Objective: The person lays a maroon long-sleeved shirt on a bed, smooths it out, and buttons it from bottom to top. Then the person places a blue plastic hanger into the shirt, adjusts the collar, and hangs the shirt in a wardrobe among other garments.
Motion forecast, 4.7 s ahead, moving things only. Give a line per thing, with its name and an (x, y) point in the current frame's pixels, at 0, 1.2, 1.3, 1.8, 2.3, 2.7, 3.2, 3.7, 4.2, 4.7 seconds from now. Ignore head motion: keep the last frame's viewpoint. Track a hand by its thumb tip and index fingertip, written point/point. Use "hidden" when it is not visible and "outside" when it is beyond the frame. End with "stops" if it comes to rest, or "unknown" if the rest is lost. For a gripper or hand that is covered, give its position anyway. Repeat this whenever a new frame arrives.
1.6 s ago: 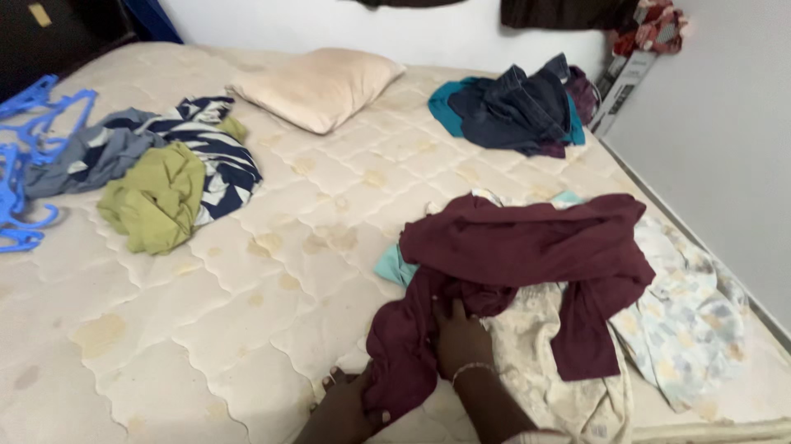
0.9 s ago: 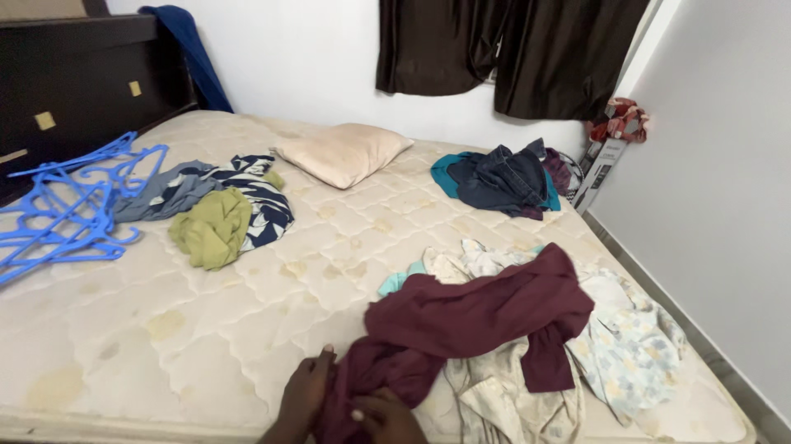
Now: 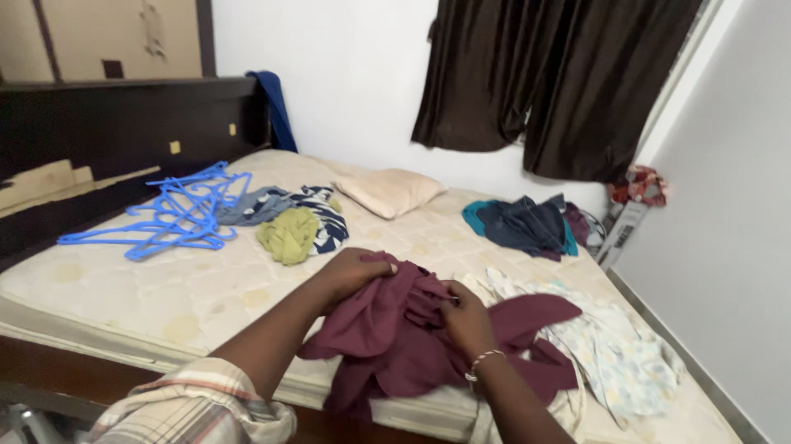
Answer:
maroon long-sleeved shirt: (414, 339) (395, 356) (394, 358) (407, 372) (426, 379) (436, 385) (427, 365) (446, 355) (434, 299) (429, 294)
left hand: (393, 268)/(396, 274) (392, 240)/(390, 239) (390, 237)/(388, 238) (419, 263)/(421, 269) (409, 297)/(412, 276) (423, 294)/(428, 278) (448, 247)/(443, 237) (454, 195)/(446, 195) (464, 115)/(425, 112) (401, 117)/(380, 106)
right hand: (441, 299)/(438, 284) (444, 334)/(440, 319) (442, 343)/(435, 328) (413, 324)/(401, 303) (429, 292)/(417, 282) (445, 281)/(425, 278) (461, 239)/(464, 235) (499, 180)/(506, 162) (534, 101)/(544, 86) (561, 116)/(578, 96)

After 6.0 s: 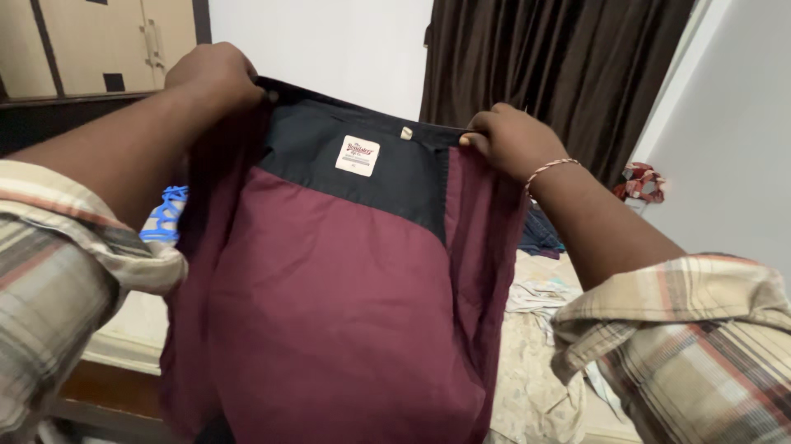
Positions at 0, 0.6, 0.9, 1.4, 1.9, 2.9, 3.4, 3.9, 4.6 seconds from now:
maroon long-sleeved shirt: (346, 284) (334, 301) (333, 297) (344, 306) (360, 317) (329, 277) (339, 274) (354, 297) (351, 311)
left hand: (267, 96)/(250, 80) (326, 104)/(313, 118) (343, 105)/(315, 114) (291, 106)/(274, 93) (321, 139)/(299, 138) (303, 118)/(306, 128) (315, 149)/(315, 154) (354, 279)/(345, 260) (351, 287)/(344, 269)
right hand: (474, 134)/(476, 131) (432, 132)/(413, 139) (432, 79)/(421, 67) (445, 89)/(424, 95) (460, 122)/(448, 111) (479, 109)/(470, 105) (425, 157)/(426, 148) (355, 279)/(368, 256) (351, 294)/(365, 270)

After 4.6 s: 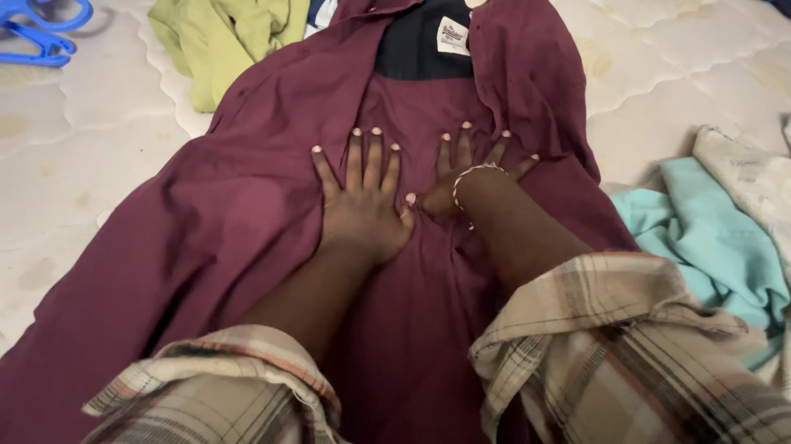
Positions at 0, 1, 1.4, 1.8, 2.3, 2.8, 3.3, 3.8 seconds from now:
maroon long-sleeved shirt: (408, 247) (393, 251) (368, 250) (330, 292) (337, 296) (328, 302) (344, 327) (381, 298)
left hand: (408, 198)/(391, 144) (402, 191)/(384, 138) (355, 312)/(355, 254) (158, 289)/(110, 236) (181, 215)/(188, 217) (92, 218)/(74, 202) (156, 232)/(170, 222) (162, 281)/(197, 263)
right hand: (408, 205)/(444, 136) (402, 185)/(441, 126) (407, 212)/(439, 167) (410, 241)/(435, 191) (403, 259)/(426, 210) (402, 261)/(425, 213) (242, 248)/(277, 239) (351, 272)/(359, 252)

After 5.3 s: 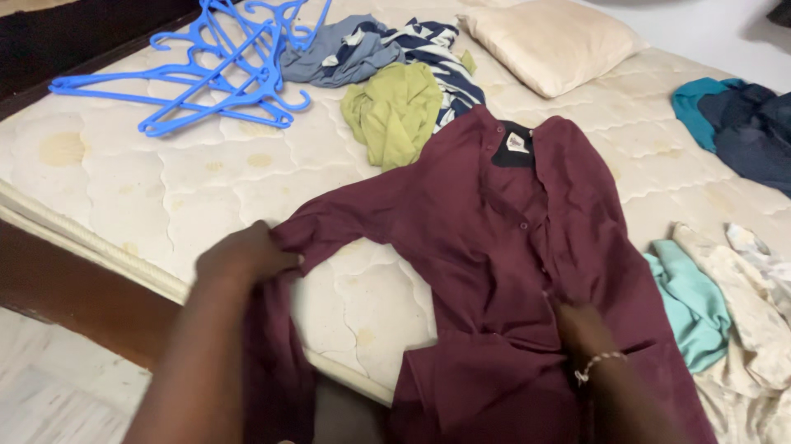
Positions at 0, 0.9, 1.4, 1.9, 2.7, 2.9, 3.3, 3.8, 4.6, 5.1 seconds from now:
maroon long-sleeved shirt: (525, 284) (422, 247) (451, 231) (493, 255) (504, 317) (511, 324) (505, 328) (502, 336) (498, 314) (495, 312)
left hand: (301, 265)/(268, 241) (223, 241)/(212, 260) (281, 182)/(276, 171) (396, 286)/(387, 296) (348, 374)/(331, 367) (341, 346)/(335, 356) (330, 354)/(343, 364) (336, 364)/(343, 374) (342, 352)/(333, 347) (328, 357)/(318, 351)
right hand: (546, 291)/(546, 294) (279, 221)/(314, 225) (308, 203)/(314, 185) (449, 334)/(479, 311) (451, 425)/(462, 423) (452, 416)/(454, 411) (440, 411)/(435, 404) (433, 399)/(430, 397) (471, 387)/(465, 407) (539, 413)/(532, 422)

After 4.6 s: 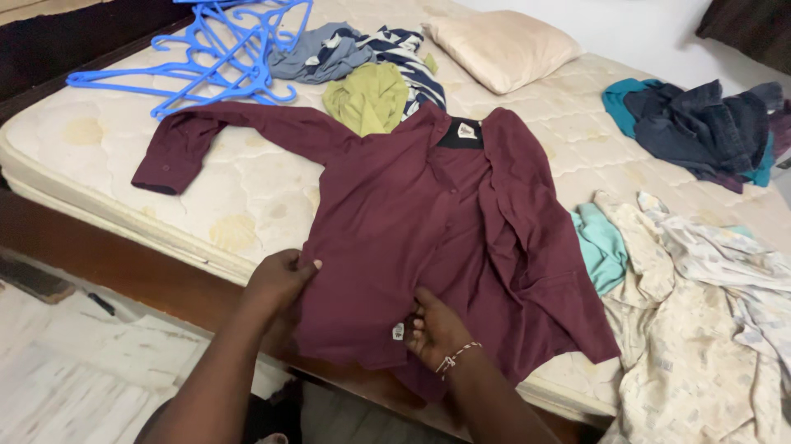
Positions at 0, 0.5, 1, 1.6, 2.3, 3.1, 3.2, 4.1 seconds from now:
maroon long-sleeved shirt: (433, 234) (433, 238) (438, 248) (427, 235) (428, 218) (430, 192) stops
left hand: (319, 262)/(313, 264) (309, 275)/(300, 275) (319, 245)/(302, 254) (327, 173)/(318, 177) (323, 144)/(312, 144) (332, 111)/(324, 113) (326, 105)/(317, 107) (421, 152)/(415, 124)
right hand: (416, 289)/(411, 302) (463, 304)/(462, 318) (454, 334)/(466, 355) (457, 199)/(465, 213) (455, 157)/(466, 165) (438, 136)/(451, 141) (442, 132)/(446, 138) (436, 135)/(450, 121)

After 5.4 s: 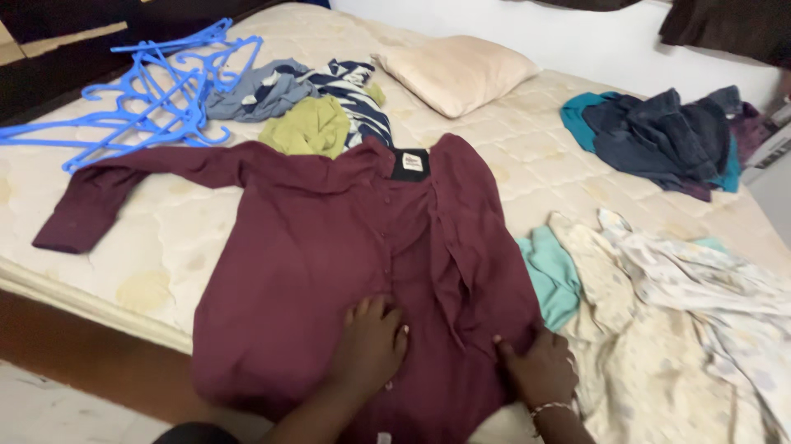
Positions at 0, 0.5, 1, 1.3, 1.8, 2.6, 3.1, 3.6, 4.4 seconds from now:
maroon long-sleeved shirt: (365, 277) (360, 291) (359, 283) (365, 292) (358, 304) (369, 285) (367, 283) (366, 286) (370, 289)
left hand: (404, 333)/(401, 318) (450, 339)/(426, 366) (431, 363)/(423, 347) (380, 405)/(368, 368) (362, 399)/(343, 375) (407, 334)/(413, 306) stops
right hand: (499, 337)/(540, 318) (438, 425)/(436, 408) (514, 383)/(528, 373) outside (508, 351)/(510, 353) (551, 316)/(553, 319) (568, 306)/(559, 323) (631, 340)/(610, 338) (515, 347)/(538, 330)

